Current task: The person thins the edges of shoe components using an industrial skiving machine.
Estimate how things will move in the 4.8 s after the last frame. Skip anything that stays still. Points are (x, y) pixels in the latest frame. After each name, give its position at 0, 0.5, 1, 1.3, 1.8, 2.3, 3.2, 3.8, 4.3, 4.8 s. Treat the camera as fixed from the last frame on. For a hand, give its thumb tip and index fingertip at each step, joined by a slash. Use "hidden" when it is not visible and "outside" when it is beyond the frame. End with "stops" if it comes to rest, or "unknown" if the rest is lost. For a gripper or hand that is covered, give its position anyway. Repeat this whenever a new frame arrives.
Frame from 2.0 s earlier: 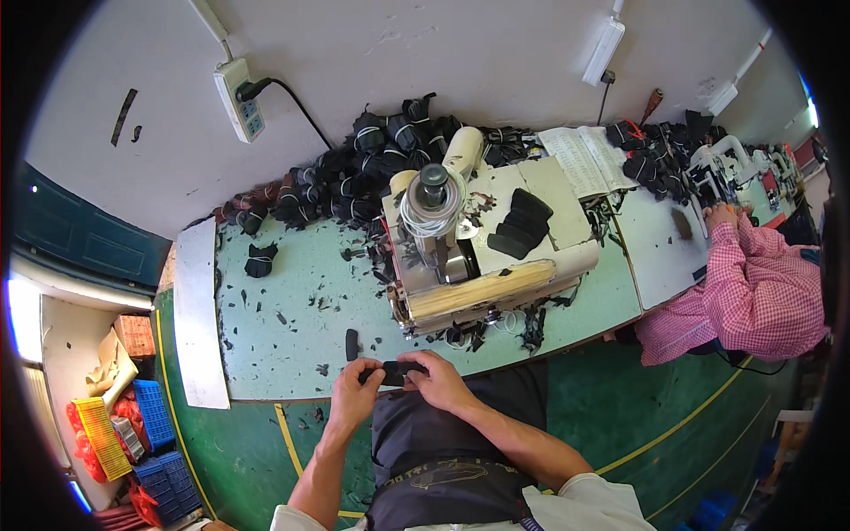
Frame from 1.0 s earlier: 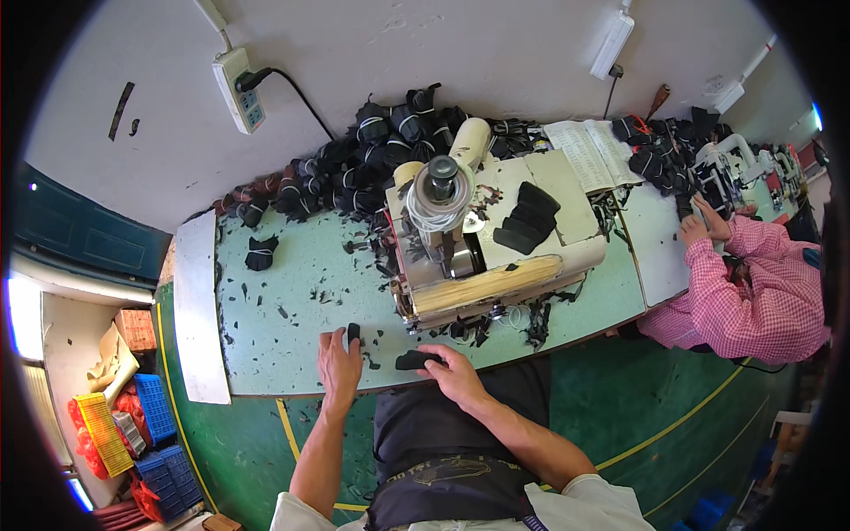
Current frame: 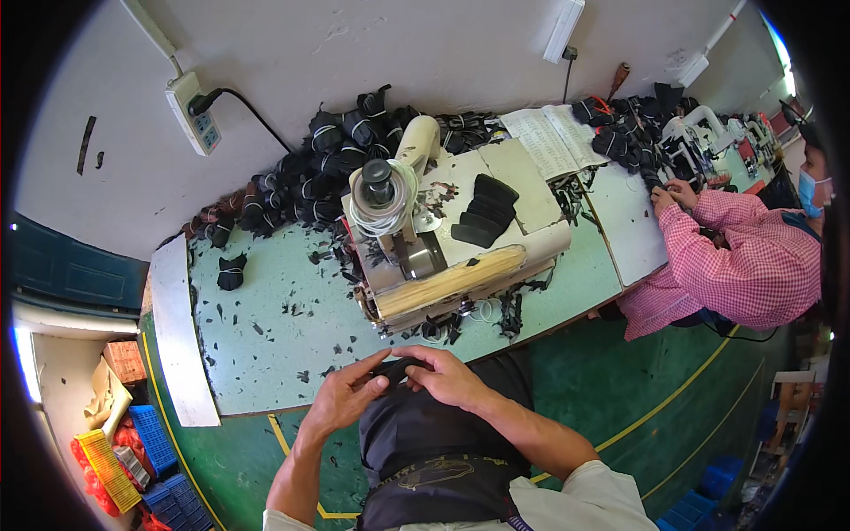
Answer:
stack of black shoe pieces: (396, 370) (395, 342) (374, 295) (387, 293) (383, 294) (384, 292) (384, 290) (388, 287) (426, 268) (410, 299)
left hand: (382, 378)/(383, 353) (387, 352)/(392, 329) (367, 291)/(366, 295) (377, 292)/(380, 294) (378, 288)/(375, 294) (375, 285)/(374, 290) (377, 286)/(377, 287) (381, 281)/(379, 278) (386, 290)/(386, 284) (401, 329)/(393, 287)
right hand: (406, 372)/(392, 356) (410, 338)/(409, 327) (440, 271)/(442, 257) (437, 274)/(434, 262) (431, 274)/(426, 265) (434, 276)/(429, 265) (433, 278)/(434, 266) (434, 278)/(432, 261) (436, 276)/(432, 258) (408, 312)/(392, 299)

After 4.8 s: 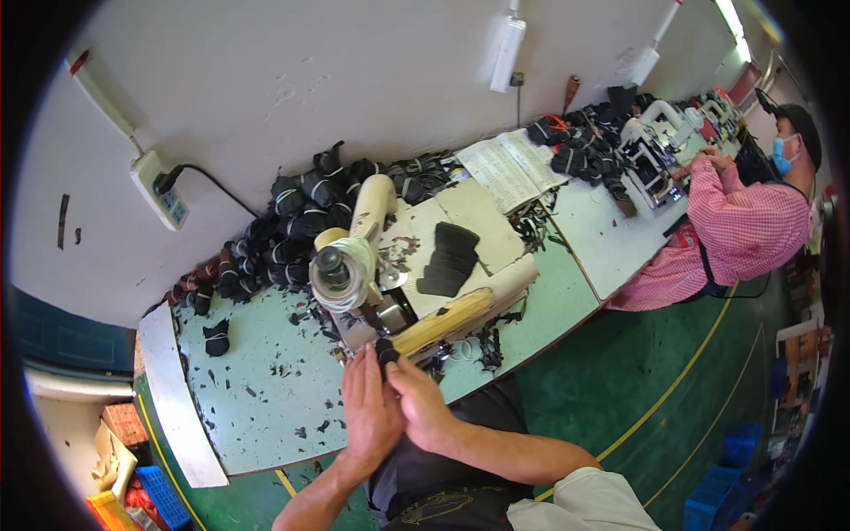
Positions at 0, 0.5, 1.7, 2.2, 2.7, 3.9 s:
stack of black shoe pieces: (386, 354) (358, 358) (357, 352) (358, 350) (357, 355) (361, 347)
left hand: (383, 383)/(369, 346) (356, 355)/(357, 352) (362, 345)/(359, 343) (360, 344)/(357, 337) (356, 356)/(357, 341) (360, 346)/(357, 334)
right hand: (386, 367)/(370, 356) (402, 350)/(399, 342) (410, 335)/(404, 327) stops

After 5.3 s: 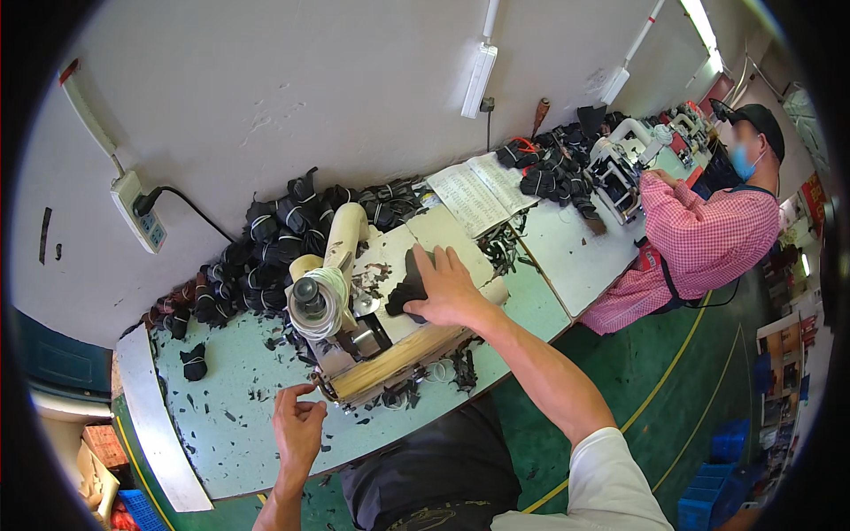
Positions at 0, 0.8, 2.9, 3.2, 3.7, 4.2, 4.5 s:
batch of skived black pieces: (409, 283) (388, 423) hidden hidden hidden (433, 254) (407, 211)
left hand: (321, 409)/(313, 394) (402, 424)/(404, 407) (369, 472)/(370, 451) (369, 483)/(366, 440) (408, 467)/(407, 443) (406, 458)/(398, 422) (317, 451)/(314, 433)
right hand: (415, 304)/(421, 245) (399, 449)/(402, 396) (426, 407)/(414, 426) (383, 523)/(346, 483) (377, 487)/(382, 466) (435, 264)/(448, 253) (410, 199)/(415, 194)

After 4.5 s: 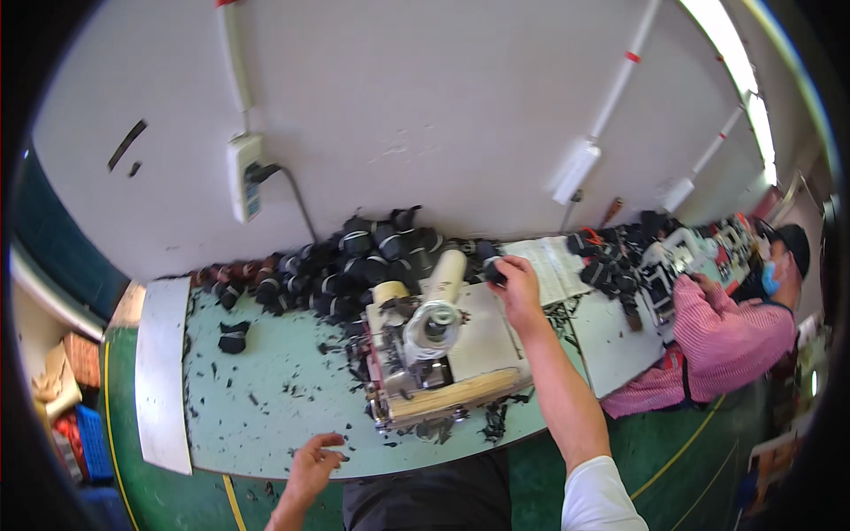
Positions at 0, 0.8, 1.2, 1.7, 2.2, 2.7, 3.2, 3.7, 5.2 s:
bundle of black shoe pieces: (232, 337) (239, 341) (364, 460) (390, 484) (397, 499) (382, 460) (361, 444) (329, 455) (312, 449)
white rubber band: (232, 336) (239, 341) (362, 461) (396, 468) (427, 473) (468, 419) hidden hidden hidden
left hand: (340, 458)/(342, 441) (251, 352)/(231, 344) (340, 467)/(356, 458) (375, 497)/(388, 480) (399, 515)/(406, 475) (388, 483)/(378, 453) (371, 469)/(346, 430) (351, 467)/(319, 428) (334, 461)/(325, 452)
right hand: (501, 262)/(504, 258) (501, 352)/(498, 347) (374, 469)/(376, 455) (396, 502)/(402, 496) (438, 440)/(446, 453) (463, 435)/(465, 427) (358, 441)/(362, 430) (322, 449)/(327, 437) (334, 450)/(340, 442)

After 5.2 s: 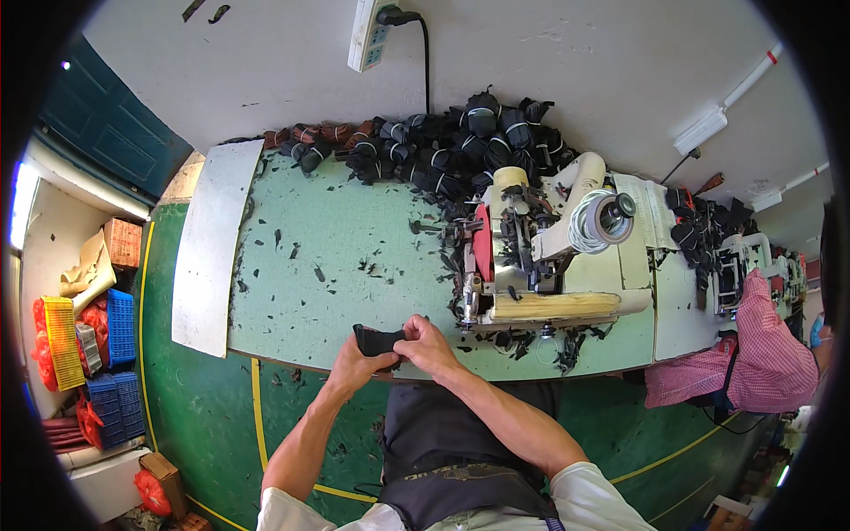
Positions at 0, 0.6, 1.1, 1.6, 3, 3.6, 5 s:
bundle of black shoe pieces: (379, 341) (356, 339) (366, 345) (326, 341) (364, 358) (348, 356) (317, 359)
left hand: (396, 358)/(386, 347) (370, 343)/(367, 332) (376, 352)/(376, 338) (346, 343)/(346, 335) (382, 367)/(378, 353) (360, 356)/(363, 349) (338, 356)/(339, 352)
right hand: (396, 346)/(405, 337) (419, 319)/(421, 302) (390, 343)/(385, 327) (376, 328)/(379, 317) (383, 357)/(387, 344) (422, 312)/(413, 296) (367, 330)/(368, 317)

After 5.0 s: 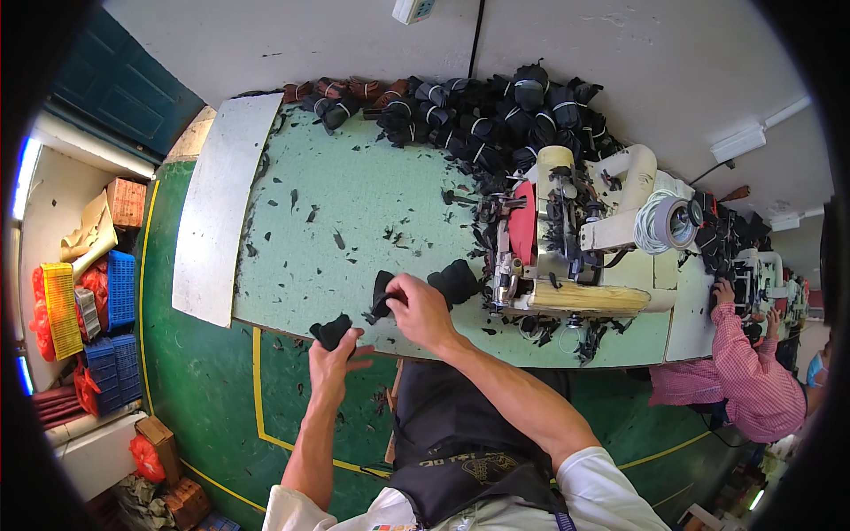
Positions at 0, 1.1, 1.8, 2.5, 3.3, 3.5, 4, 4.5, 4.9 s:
bundle of black shoe pieces: (332, 332) (374, 341) (370, 329) (378, 333) (368, 332) (364, 330) (359, 327) stops
left hand: (356, 330)/(356, 325) (400, 356)/(392, 327) (380, 336)/(382, 323) (390, 339)/(397, 335) (385, 336)/(390, 331) (382, 333)/(386, 327) (376, 330)/(380, 325) (371, 333)/(377, 326) (365, 328)/(367, 321)
right hand: (389, 303)/(392, 290) (392, 342)/(397, 334) (419, 326)/(417, 309) (403, 332)/(393, 305) (391, 334)/(385, 317) (388, 331)/(382, 316) (380, 327)/(375, 312) (373, 329)/(372, 312) (372, 328)/(373, 314)

